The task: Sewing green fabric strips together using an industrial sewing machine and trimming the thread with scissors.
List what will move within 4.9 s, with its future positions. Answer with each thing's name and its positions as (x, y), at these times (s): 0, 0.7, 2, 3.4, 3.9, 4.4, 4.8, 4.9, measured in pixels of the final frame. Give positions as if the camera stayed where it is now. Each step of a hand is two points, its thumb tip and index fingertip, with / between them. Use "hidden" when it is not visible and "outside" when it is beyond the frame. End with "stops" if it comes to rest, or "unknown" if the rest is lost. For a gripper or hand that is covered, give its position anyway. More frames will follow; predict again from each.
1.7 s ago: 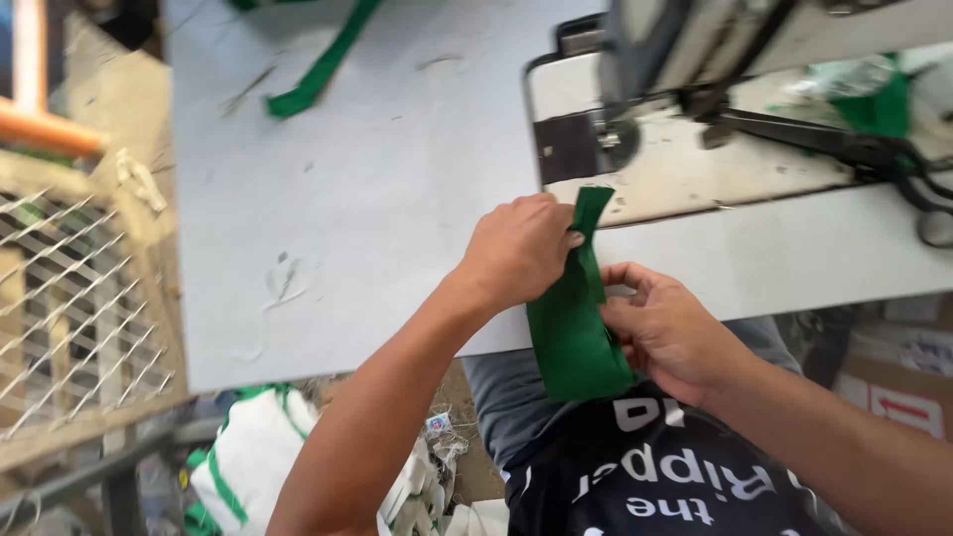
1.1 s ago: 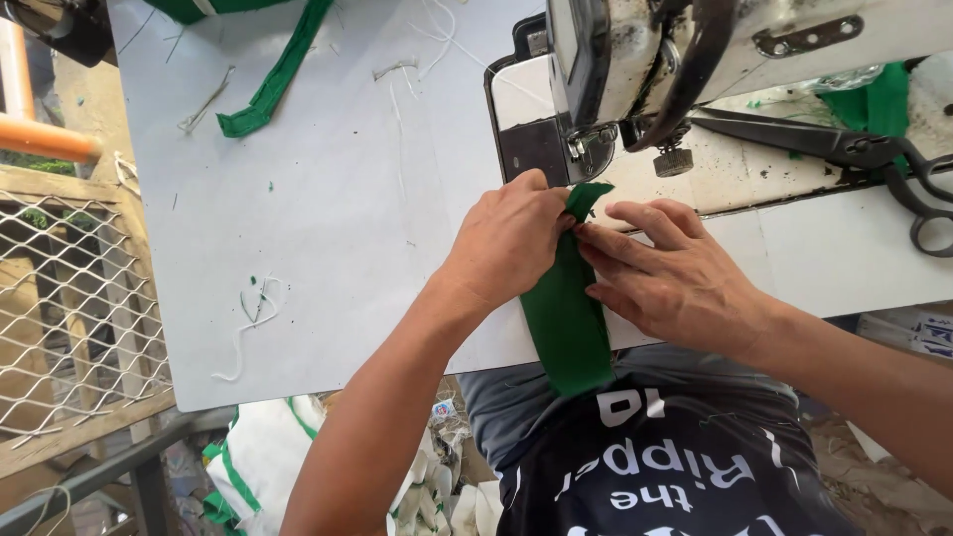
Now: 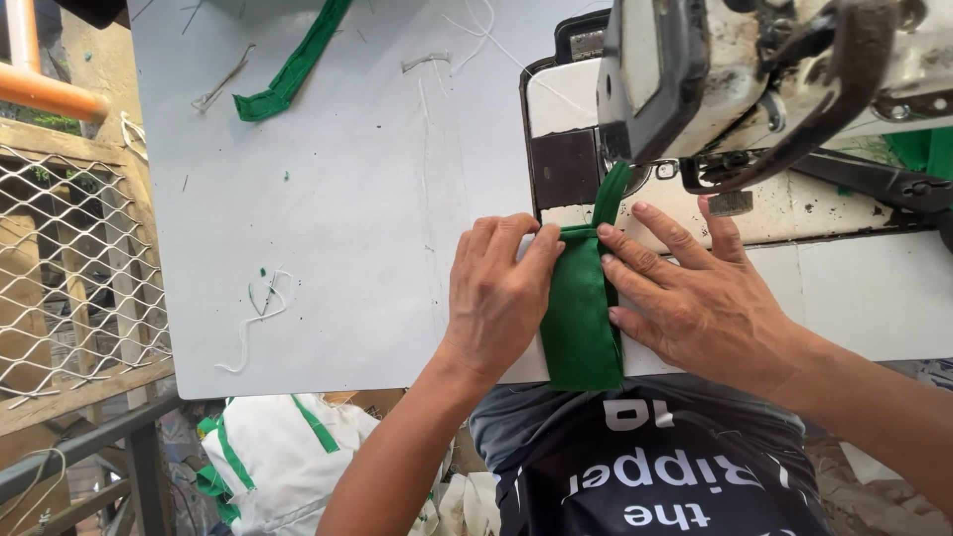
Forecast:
green fabric piece with narrow strip end: (578, 290) (586, 299) (597, 308) (592, 309) (584, 307) (586, 300) stops
left hand: (554, 233)/(549, 236) (570, 248)/(596, 240) (581, 244)/(597, 232) (574, 238)/(579, 245) (561, 239)/(576, 247) (542, 243)/(559, 258) stops
right hand: (610, 308)/(610, 261) (610, 317)/(612, 283) (612, 392)/(611, 373) (634, 311)/(641, 329) (637, 311)/(634, 330) (631, 303)/(632, 326) (639, 301)/(639, 329) (642, 301)/(640, 329)

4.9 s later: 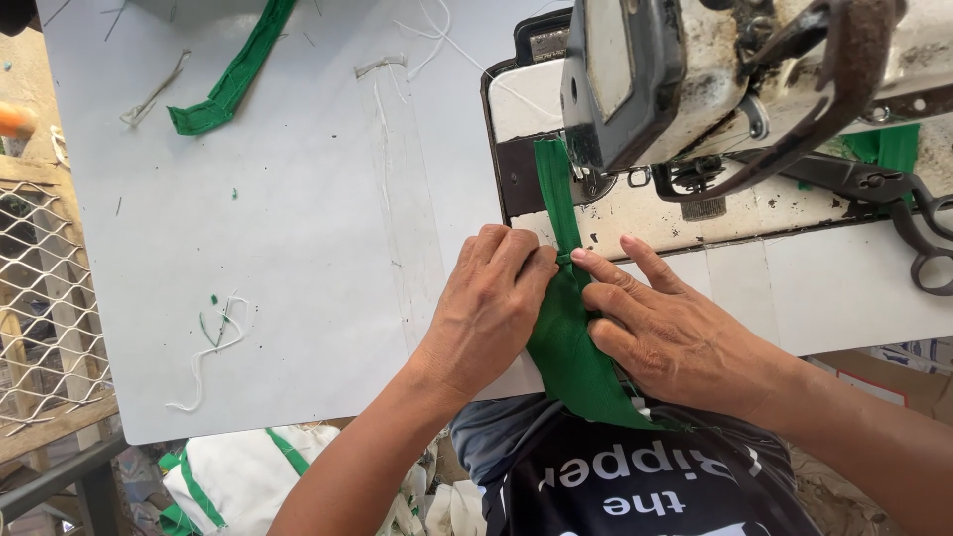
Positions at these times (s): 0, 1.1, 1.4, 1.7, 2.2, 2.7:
green fabric piece with narrow strip end: (561, 310) (571, 314) (570, 314) (573, 314) (597, 308) (578, 307)
left hand: (514, 258)/(537, 269) (557, 271)/(569, 256) (546, 276)/(571, 255) (554, 268)/(578, 252) (551, 212)/(568, 188) (552, 195)/(566, 180)
right hand: (618, 312)/(619, 341) (597, 323)/(611, 334) (604, 327)/(604, 330) (607, 323)/(602, 326) (613, 254)/(619, 260) (603, 250)/(598, 252)

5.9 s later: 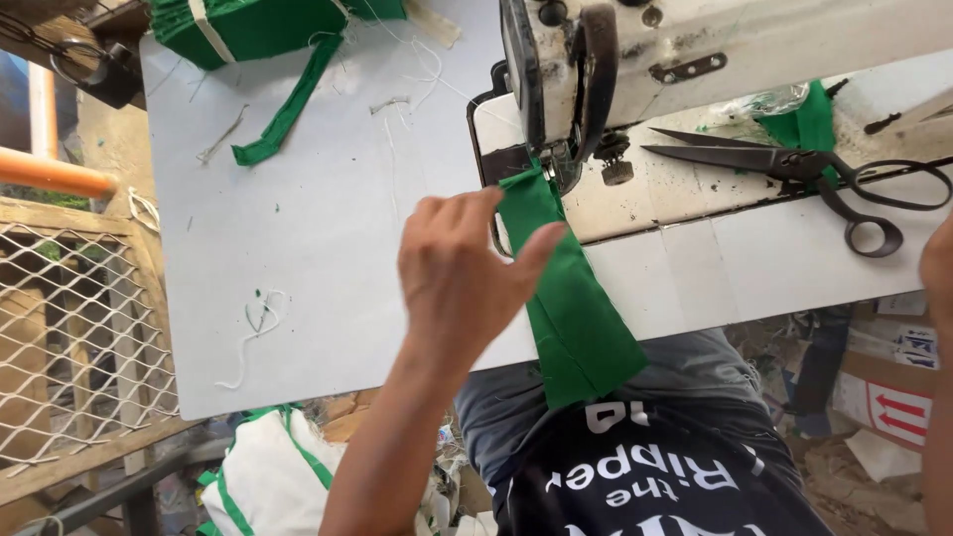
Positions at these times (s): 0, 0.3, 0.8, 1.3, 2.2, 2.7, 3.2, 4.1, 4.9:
large black scissors: (794, 162) (794, 162) (794, 162) (794, 162) (781, 235) (778, 175) (758, 160) (753, 159) (756, 139)
left hand: (552, 222)/(502, 199) (577, 211)/(570, 224) (588, 415)/(598, 368) (554, 338)/(579, 358) (565, 232)/(564, 228) (543, 203)/(547, 207) (530, 181)/(537, 191) (531, 175)/(539, 183) (547, 168)/(549, 160)

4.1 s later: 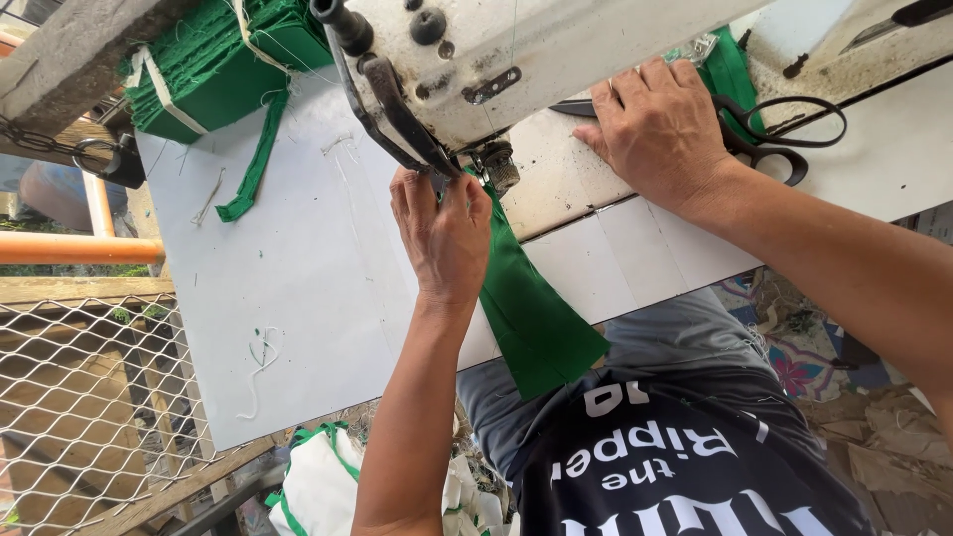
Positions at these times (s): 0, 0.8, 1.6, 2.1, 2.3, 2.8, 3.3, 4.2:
green fabric piece with narrow strip end: (520, 290) (523, 291) (514, 266) stops
left hand: (453, 180)/(459, 186) (467, 171)/(466, 163) (563, 268)/(564, 232) (462, 241)/(467, 246) (451, 225)/(452, 223) (465, 164)/(450, 164) (439, 182)/(446, 181) (548, 312)/(538, 328)
right hand: (576, 129)/(606, 87) (522, 165)/(534, 164) (573, 241)/(590, 253) outside (808, 3)/(795, 2) (561, 186)/(575, 176) (508, 162)/(524, 145) (496, 231)/(513, 233)

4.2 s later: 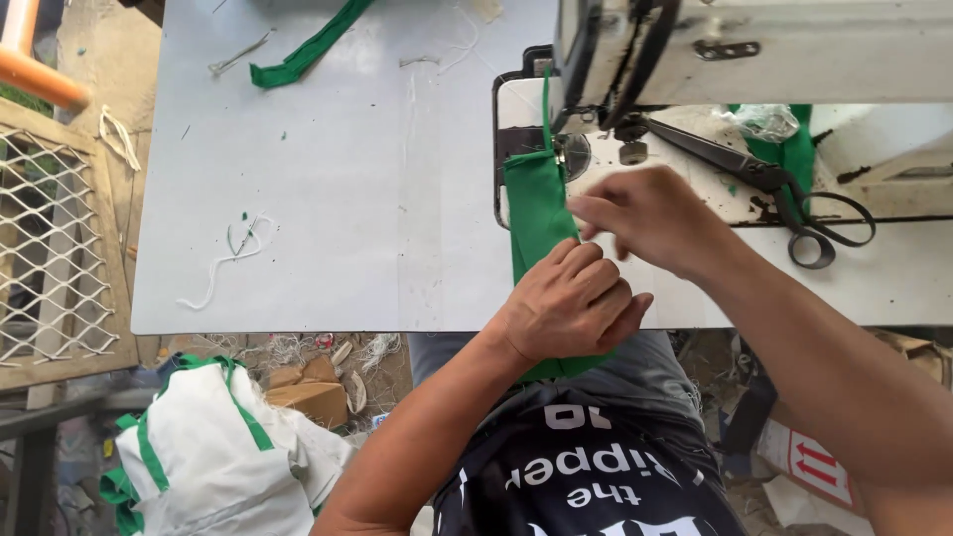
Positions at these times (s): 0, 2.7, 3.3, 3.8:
green fabric piece with narrow strip end: (538, 238) (527, 277) (511, 287) (511, 286)
left hand: (637, 288)/(612, 303) (543, 147)/(545, 147) (532, 152)/(533, 149) (532, 155)/(535, 163)

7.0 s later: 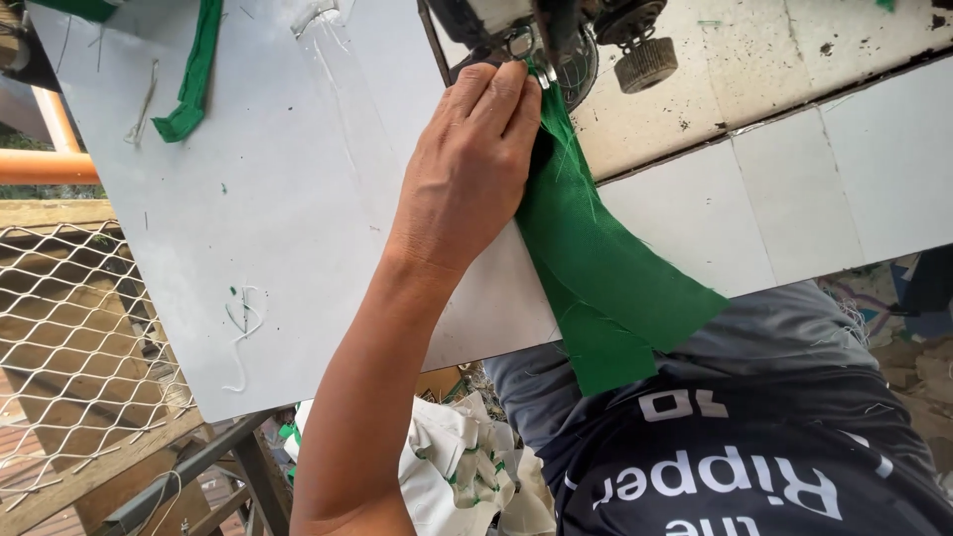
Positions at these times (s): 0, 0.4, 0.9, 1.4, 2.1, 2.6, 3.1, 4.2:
green fabric piece with narrow strip end: (588, 250) (587, 251) (594, 250) (596, 244) (605, 255) (604, 296) (565, 292) (571, 261)
left hand: (513, 100)/(527, 78) (509, 103)/(531, 82) (514, 96)/(531, 82) (512, 98)/(530, 84) (541, 126)/(562, 116) (611, 377)/(590, 351) (601, 391)/(616, 359) (644, 417)/(648, 399)

